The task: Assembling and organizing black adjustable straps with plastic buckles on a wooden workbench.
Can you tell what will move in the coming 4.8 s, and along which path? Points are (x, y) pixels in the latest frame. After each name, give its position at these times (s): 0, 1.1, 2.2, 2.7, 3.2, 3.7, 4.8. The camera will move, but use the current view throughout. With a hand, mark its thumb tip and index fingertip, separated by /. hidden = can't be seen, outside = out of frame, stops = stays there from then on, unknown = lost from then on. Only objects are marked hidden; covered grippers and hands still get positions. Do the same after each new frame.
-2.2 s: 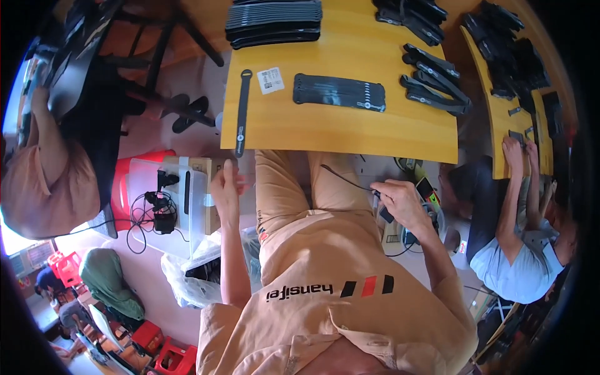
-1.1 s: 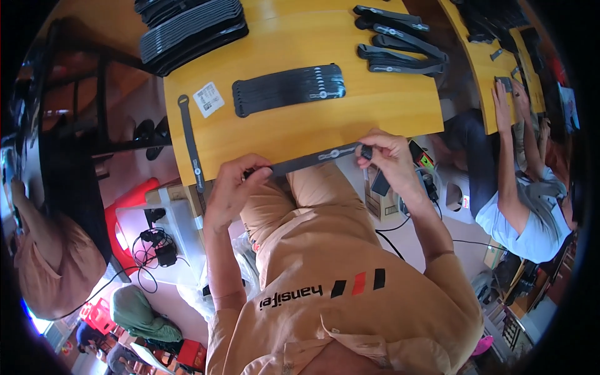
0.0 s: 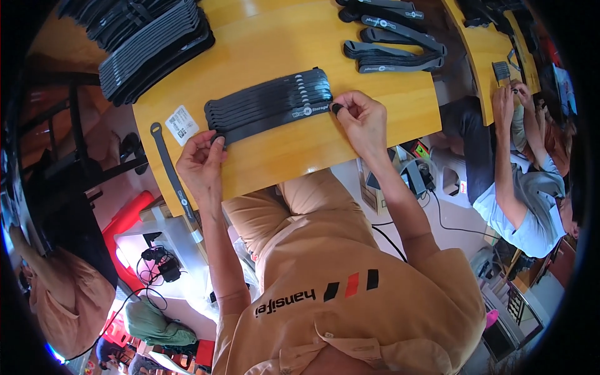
black strap with white logo: (172, 172) (172, 172) (172, 172) (172, 172) (172, 172) (168, 158) (256, 188)
left hand: (220, 139)/(214, 132) (219, 136)/(214, 133) (221, 136)/(215, 131) (206, 140)/(197, 133) (259, 122)/(222, 91) (171, 167)/(151, 163) (211, 197)/(208, 188)
right hand: (339, 109)/(336, 104) (337, 109)/(334, 104) (334, 106)/(335, 104) (342, 102)/(340, 98) (309, 111)/(314, 70) (348, 95)/(342, 69) (325, 174)/(305, 171)

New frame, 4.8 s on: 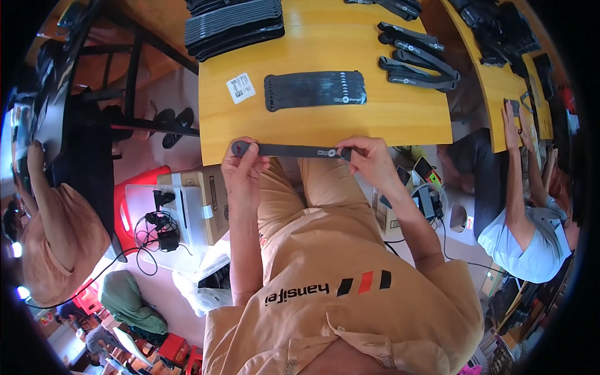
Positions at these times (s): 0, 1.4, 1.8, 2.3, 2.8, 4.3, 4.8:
black strap with white logo: (291, 151) (315, 107) (315, 106) (315, 105) (315, 105) (314, 104) hidden
left hand: (251, 146)/(250, 139) (266, 108)/(263, 108) (266, 107)/(262, 108) (267, 106)/(263, 107) (267, 106)/(263, 107) (265, 104)/(258, 106) (291, 81)/(273, 61)
right hand: (350, 155)/(334, 148) (367, 111)/(363, 103) (366, 111)/(363, 104) (365, 109)/(363, 104) (363, 107)/(363, 103) (363, 104)/(361, 103) (361, 87)/(360, 72)

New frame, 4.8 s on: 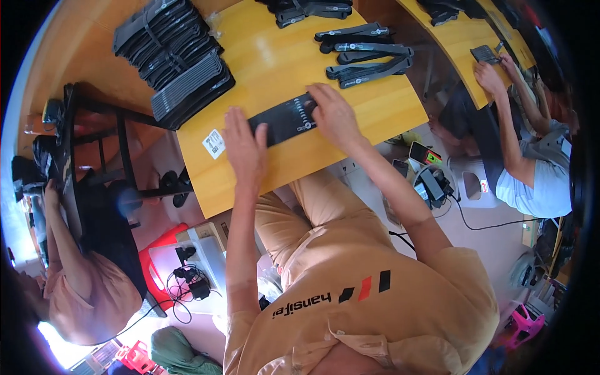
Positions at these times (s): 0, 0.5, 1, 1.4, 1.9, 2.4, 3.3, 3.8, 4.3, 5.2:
sheet of overlapping black straps: (283, 121) (283, 121) (280, 124) (280, 122) (283, 122) (296, 138) (266, 173) (241, 176) (224, 180) (273, 146)
left hand: (255, 123)/(235, 110) (272, 121)/(251, 106) (230, 119)/(222, 135) (234, 121)/(229, 141) (233, 121)/(232, 136) (252, 152)/(255, 171) (212, 191)/(229, 196) (189, 203)/(207, 189) (194, 226)/(214, 211) (228, 174)/(234, 163)
right hand: (319, 104)/(314, 91) (301, 117)/(298, 88) (336, 96)/(328, 87) (332, 97)/(325, 89) (329, 97)/(322, 91) (337, 92)/(327, 86) (306, 110)/(298, 128) (280, 111)/(274, 127) (250, 110)/(248, 129) (306, 102)/(286, 101)

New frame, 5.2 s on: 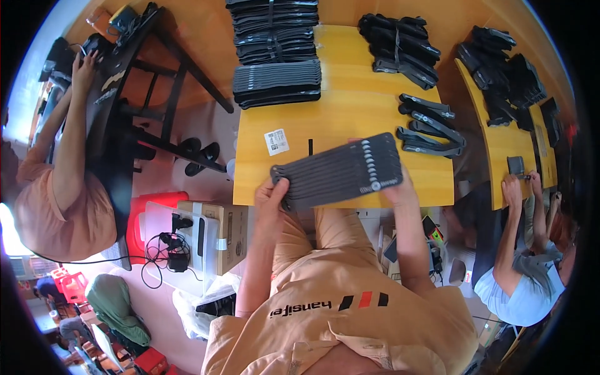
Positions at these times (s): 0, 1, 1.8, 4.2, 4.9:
sheet of overlapping black straps: (337, 172) (276, 66) (284, 75) stops
left hand: (284, 177)/(293, 170) (228, 84)/(240, 68) (264, 102)/(259, 52) outside/(474, 40) unknown
right hand: (379, 150)/(360, 140) (331, 63)/(311, 53) (305, 86)/(291, 48) (551, 165)/(544, 128) (569, 138)/(567, 124)

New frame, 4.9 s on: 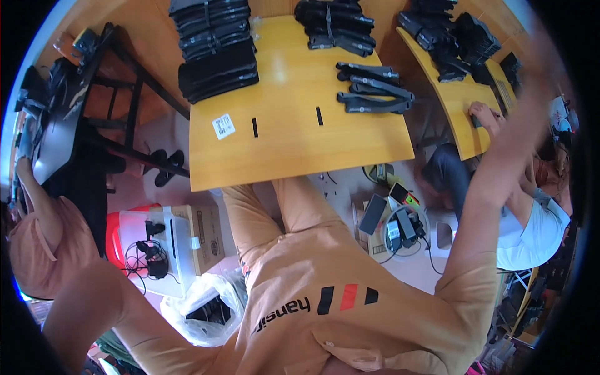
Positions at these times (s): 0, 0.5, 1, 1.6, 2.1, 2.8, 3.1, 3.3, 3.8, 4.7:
bunch of stacked black straps: hidden (358, 78) (360, 82) (350, 46) (329, 118) (286, 160) (234, 159) (225, 159) (224, 166) (224, 166)
right hand: (505, 48)/(499, 37) (360, 79)/(354, 71) (364, 85)/(356, 73) (349, 53)/(340, 45) (335, 95)/(315, 89) (290, 133)/(270, 124) (288, 153)/(274, 150) (280, 182)/(270, 172) (269, 185)/(263, 174) (282, 180)/(269, 169)

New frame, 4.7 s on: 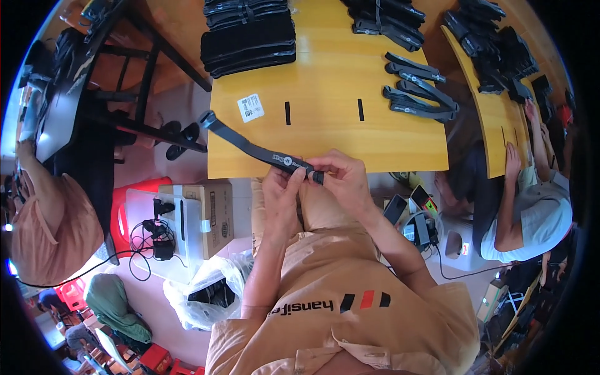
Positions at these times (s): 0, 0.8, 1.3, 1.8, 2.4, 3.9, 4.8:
bunch of stacked black straps: (255, 151) (263, 148) (270, 147) (269, 147) (272, 148) (273, 141) (288, 145)
left hand: (302, 169)/(300, 159) (304, 173)/(303, 167) (312, 175)/(309, 169) (310, 174)/(306, 170) (312, 175)/(308, 169) (320, 180)/(313, 168) (314, 197)/(317, 185)
right hand: (319, 175)/(308, 162) (335, 183)/(319, 175) (337, 180)/(324, 174) (338, 181)/(322, 176) (336, 181)/(323, 176) (330, 181)/(328, 172) (336, 196)/(328, 191)

